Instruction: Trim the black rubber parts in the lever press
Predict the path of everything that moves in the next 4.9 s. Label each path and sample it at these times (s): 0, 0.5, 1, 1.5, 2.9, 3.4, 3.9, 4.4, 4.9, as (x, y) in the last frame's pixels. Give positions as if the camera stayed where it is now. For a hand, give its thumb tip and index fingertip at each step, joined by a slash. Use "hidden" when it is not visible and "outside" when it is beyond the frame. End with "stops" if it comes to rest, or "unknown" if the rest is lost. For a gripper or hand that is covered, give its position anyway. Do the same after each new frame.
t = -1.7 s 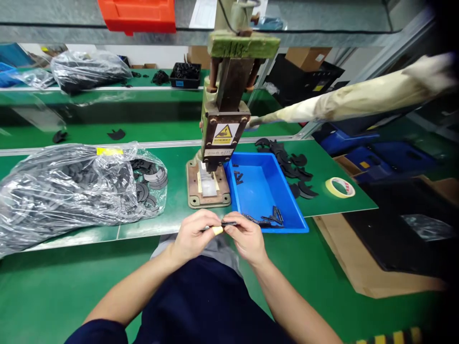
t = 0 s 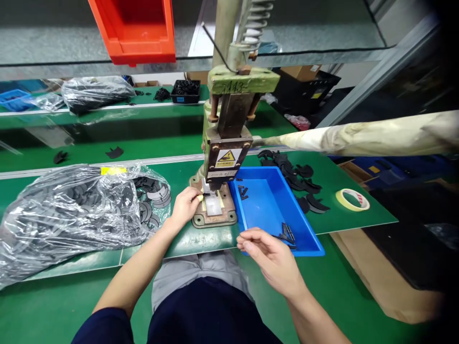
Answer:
tape-wrapped press lever: (366, 138) (366, 138) (306, 175) (273, 195) (279, 197) (280, 196) (280, 196) (276, 195) (274, 198)
small black strip: (248, 239) (308, 177) hidden hidden hidden hidden hidden hidden hidden
curved black rubber part: hidden hidden hidden (162, 199) (196, 200) (202, 196) stops
left hand: (200, 197)/(202, 197) (198, 198)/(210, 195) (199, 201)/(210, 197) (165, 207)/(167, 203) (205, 197)/(194, 197) (207, 195)/(199, 195) (205, 197)/(201, 194) (206, 193)/(197, 194) (159, 200)/(161, 198)
right hand: (244, 244)/(239, 239) (305, 204)/(324, 170) unknown

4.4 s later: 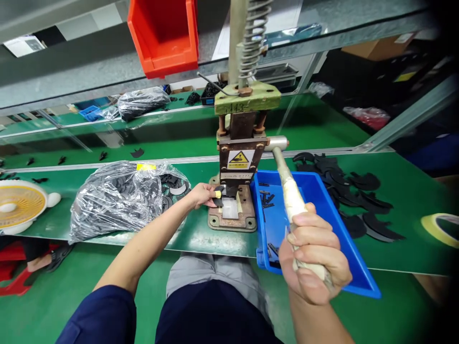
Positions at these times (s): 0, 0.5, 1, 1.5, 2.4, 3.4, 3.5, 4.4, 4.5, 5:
tape-wrapped press lever: (294, 204) (292, 206) (292, 205) (293, 204) (297, 203) (294, 203) (294, 202) (414, 130) stops
curved black rubber part: (217, 198) (217, 197) (217, 197) (217, 197) hidden hidden hidden (215, 215) (217, 219) (222, 238)
curved black rubber part: hidden (185, 195) (198, 228) (199, 242) (222, 199) (223, 198) (223, 199) (206, 223) (207, 227) (211, 247)
left hand: (223, 194)/(214, 194) (179, 195)/(181, 194) (199, 245)/(200, 225) (195, 241)/(198, 239) (225, 197)/(219, 194) (221, 196)/(216, 191) (221, 196)/(215, 193) (207, 226)/(209, 216) (208, 232)/(212, 220) (209, 245)/(218, 241)
right hand: (296, 264)/(294, 260) (296, 264)/(295, 264) (294, 262)/(294, 260) (299, 265)/(294, 260) (300, 265)/(296, 259) (291, 265)/(287, 254) (295, 267)/(291, 258) (218, 227)/(216, 232) (214, 234)/(212, 241) (209, 255)/(210, 256)

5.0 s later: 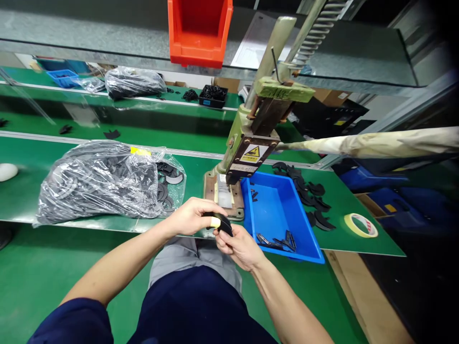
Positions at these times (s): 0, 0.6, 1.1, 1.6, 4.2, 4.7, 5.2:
curved black rubber part: (219, 223) (225, 211) (230, 220) (222, 216) (107, 130) stops
curved black rubber part: (221, 225) (224, 215) (230, 223) (219, 219) hidden hidden hidden
left hand: (223, 222)/(229, 219) (216, 215)/(220, 211) (226, 224)/(223, 226) (210, 217)/(212, 217) unknown
right hand: (218, 232)/(215, 235) (221, 222)/(217, 227) (222, 230)/(224, 240) (219, 235)/(217, 213) (279, 232)/(278, 228) (265, 228)/(267, 220) (263, 222)/(264, 224)

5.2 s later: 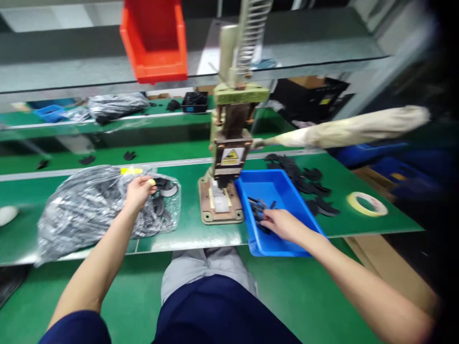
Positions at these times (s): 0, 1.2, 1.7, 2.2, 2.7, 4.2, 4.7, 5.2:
tape-wrapped press lever: (348, 130) (348, 130) (348, 130) (348, 130) (348, 130) (348, 130) (353, 129) (272, 188)
small black strip: hidden (250, 220) (232, 237) (227, 240) (219, 237) (214, 191) (218, 191) (218, 195)
left hand: (153, 183)/(152, 180) (216, 229)/(219, 221) (223, 241)/(228, 239) (221, 241)/(224, 238) (214, 238)/(217, 236) (210, 194)/(215, 194) (206, 198)/(217, 194) (206, 198)/(217, 195)
right hand: (261, 221)/(263, 223) (255, 216)/(253, 211) (233, 241)/(231, 236) (231, 243)/(229, 239) (219, 240)/(220, 236) (281, 228)/(273, 236) (329, 208)/(307, 190) (280, 228)/(281, 235)

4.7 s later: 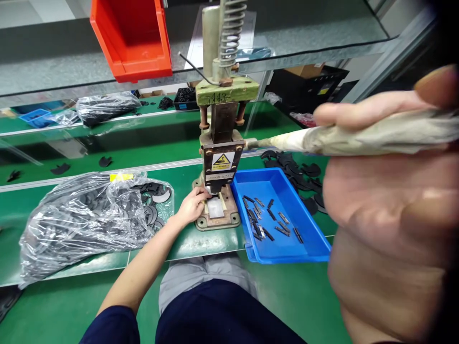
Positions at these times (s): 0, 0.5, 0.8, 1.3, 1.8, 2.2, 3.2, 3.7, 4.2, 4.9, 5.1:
tape-wrapped press lever: (366, 136) (280, 201) (278, 197) (272, 195) (273, 195) (275, 199) (269, 201) (266, 202) (268, 202) (275, 195) (275, 194)
curved black rubber part: hidden hidden hidden (164, 195) (175, 207) (190, 213) (204, 200) stops
left hand: (200, 203)/(212, 198) (200, 204)/(212, 199) (192, 203)/(200, 199) (162, 202)/(164, 202) (169, 208)/(172, 204) (185, 212)/(188, 206) (210, 199)/(202, 197) (205, 202)/(202, 197) (207, 200)/(203, 194) (207, 199)/(202, 196) (193, 192)/(188, 192)
right hand: (334, 231)/(306, 204) (278, 244)/(279, 249) (274, 244)/(277, 255) (273, 246)/(278, 255) (276, 245)/(280, 256) (278, 244)/(277, 255) unknown

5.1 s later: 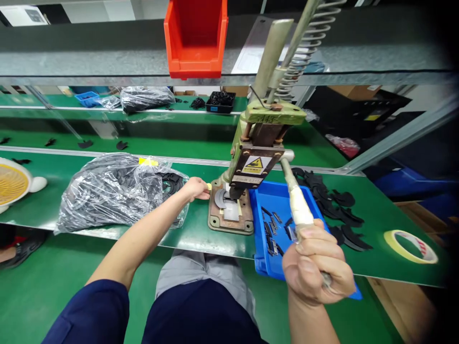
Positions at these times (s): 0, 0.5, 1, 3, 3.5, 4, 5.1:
tape-wrapped press lever: (301, 210) (301, 209) (303, 210) hidden hidden (326, 205) (401, 158)
curved black rubber part: (219, 198) (219, 198) (219, 198) hidden hidden hidden (218, 235)
curved black rubber part: hidden (184, 188) (195, 199) hidden hidden (222, 201) (219, 237)
left hand: (213, 189)/(209, 187) (180, 193)/(180, 191) (194, 204)/(192, 204) unknown

